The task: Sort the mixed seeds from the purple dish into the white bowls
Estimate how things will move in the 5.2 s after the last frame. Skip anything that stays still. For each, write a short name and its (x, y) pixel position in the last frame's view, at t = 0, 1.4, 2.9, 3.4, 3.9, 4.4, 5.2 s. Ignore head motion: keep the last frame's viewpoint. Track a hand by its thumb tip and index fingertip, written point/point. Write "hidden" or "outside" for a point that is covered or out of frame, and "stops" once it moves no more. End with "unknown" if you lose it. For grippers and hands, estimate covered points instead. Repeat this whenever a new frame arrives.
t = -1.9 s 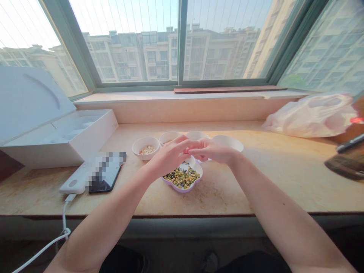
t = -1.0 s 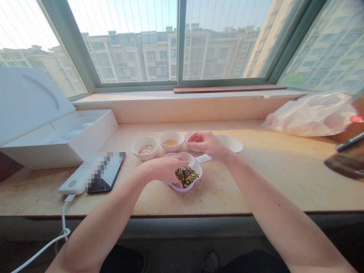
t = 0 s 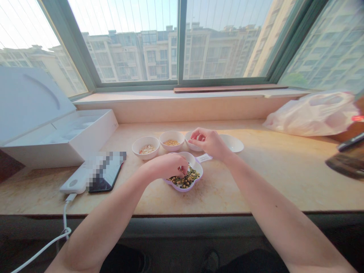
small black seeds: (190, 140) (189, 145) (204, 127) (209, 134) (200, 139) (200, 141) hidden
left hand: (181, 174)/(184, 179) (186, 148)/(185, 151) (189, 184)/(190, 172) (181, 172)/(184, 177) stops
right hand: (188, 142)/(192, 142) (189, 143)/(190, 151) (204, 127)/(205, 130) (212, 135)/(208, 136) (203, 141)/(200, 141) (203, 143)/(201, 142) (196, 138)/(202, 142)

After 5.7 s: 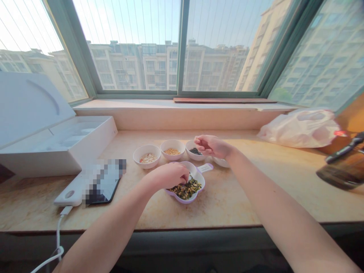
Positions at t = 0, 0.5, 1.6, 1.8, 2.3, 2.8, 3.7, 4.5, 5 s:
small yellow seed: (186, 182) (187, 174) (170, 148) (171, 148) hidden hidden hidden hidden hidden
small green seed: hidden hidden hidden hidden (176, 184) (183, 159) (219, 148) hidden hidden
small green seed: hidden hidden hidden hidden hidden hidden hidden (191, 175) (188, 156)
left hand: (184, 182)/(186, 186) (184, 178)/(184, 179) (169, 148)/(169, 153) (173, 148)/(172, 146) (174, 148)/(175, 150) (175, 151)/(177, 156) (185, 187)/(190, 186) (187, 179)/(188, 183) (186, 156)/(186, 159)
right hand: (195, 140)/(200, 145) (179, 147)/(176, 146) (176, 197)/(168, 184) (172, 190)/(169, 186) (178, 183)/(178, 188) (184, 160)/(184, 166) (219, 151)/(220, 153) (214, 145)/(213, 146) (187, 160)/(189, 166)

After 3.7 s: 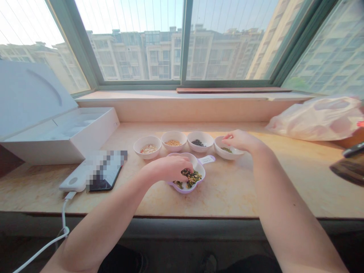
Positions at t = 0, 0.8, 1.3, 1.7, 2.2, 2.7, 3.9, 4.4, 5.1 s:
small green seed: hidden (191, 167) (188, 147) (189, 144) (223, 138) hidden hidden hidden hidden
small yellow seed: hidden hidden hidden hidden hidden hidden (194, 171) (192, 155) (171, 134)
left hand: (186, 179)/(191, 177) (188, 170)/(188, 174) (186, 147)/(186, 150) (186, 145)/(188, 148) (192, 187)/(199, 176) (190, 176)/(193, 181) (190, 170)/(196, 178) (188, 156)/(190, 160) (169, 139)/(175, 132)
right hand: (222, 144)/(223, 146) (217, 137)/(216, 138) (188, 151)/(190, 158) (187, 144)/(189, 151) (224, 140)/(223, 144) (224, 143)/(223, 145) (223, 139)/(223, 141) (215, 134)/(214, 136) (179, 185)/(173, 174)

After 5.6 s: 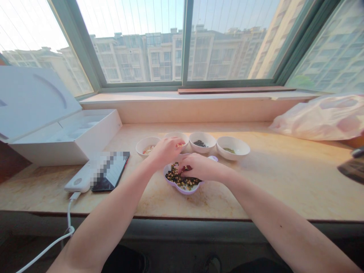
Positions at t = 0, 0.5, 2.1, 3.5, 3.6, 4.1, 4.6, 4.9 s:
small green seed: hidden hidden hidden (219, 131) (224, 128) (227, 138) hidden hidden
left hand: (181, 146)/(185, 148) (176, 142)/(184, 142) (175, 138)/(174, 142) (188, 189)/(193, 173) (188, 189)/(194, 173) (183, 173)/(192, 178) (185, 174)/(192, 176) (187, 169)/(194, 173)
right hand: (183, 175)/(180, 180) (178, 161)/(180, 166) unknown

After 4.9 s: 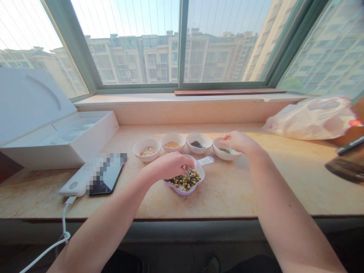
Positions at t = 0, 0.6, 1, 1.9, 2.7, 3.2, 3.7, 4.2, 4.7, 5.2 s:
small yellow seed: (192, 168) (172, 142) (174, 140) hidden hidden hidden hidden hidden hidden hidden
small black seeds: hidden hidden hidden (173, 174) (182, 142) (188, 141) stops
left hand: (185, 170)/(191, 174) (172, 141)/(174, 146) (171, 142)/(175, 141) (172, 142)/(176, 142) (172, 143)/(176, 144) (188, 187)/(191, 176) (183, 173)/(189, 178) (182, 169)/(189, 176) (179, 169)/(192, 174) (182, 174)/(185, 176)
right hand: (221, 145)/(222, 146) (188, 154)/(186, 155) (178, 190)/(170, 176) (173, 175)/(171, 179) (182, 142)/(180, 140) (191, 142)/(186, 141) (189, 144)/(185, 145) stops

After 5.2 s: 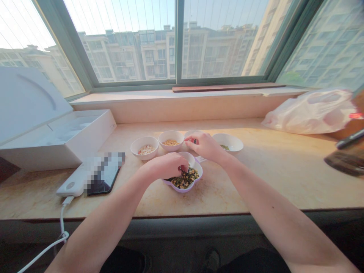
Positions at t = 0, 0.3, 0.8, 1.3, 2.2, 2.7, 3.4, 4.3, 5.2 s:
small black seeds: (185, 140) (186, 141) (185, 136) (181, 144) (203, 128) (202, 129) (185, 147) (195, 135) (195, 133)
left hand: (181, 171)/(184, 174) (179, 169)/(185, 175) (183, 143)/(183, 140) (183, 143)/(183, 140) (181, 171)/(186, 175) (177, 167)/(195, 165) (181, 149)/(192, 138) unknown
right hand: (187, 142)/(183, 144) (187, 142)/(183, 144) (187, 139)/(182, 137) (180, 145)/(181, 147) (207, 131)/(201, 129) (203, 132)/(200, 129) (186, 150)/(182, 150) (198, 136)/(194, 137) (196, 136)/(193, 134)

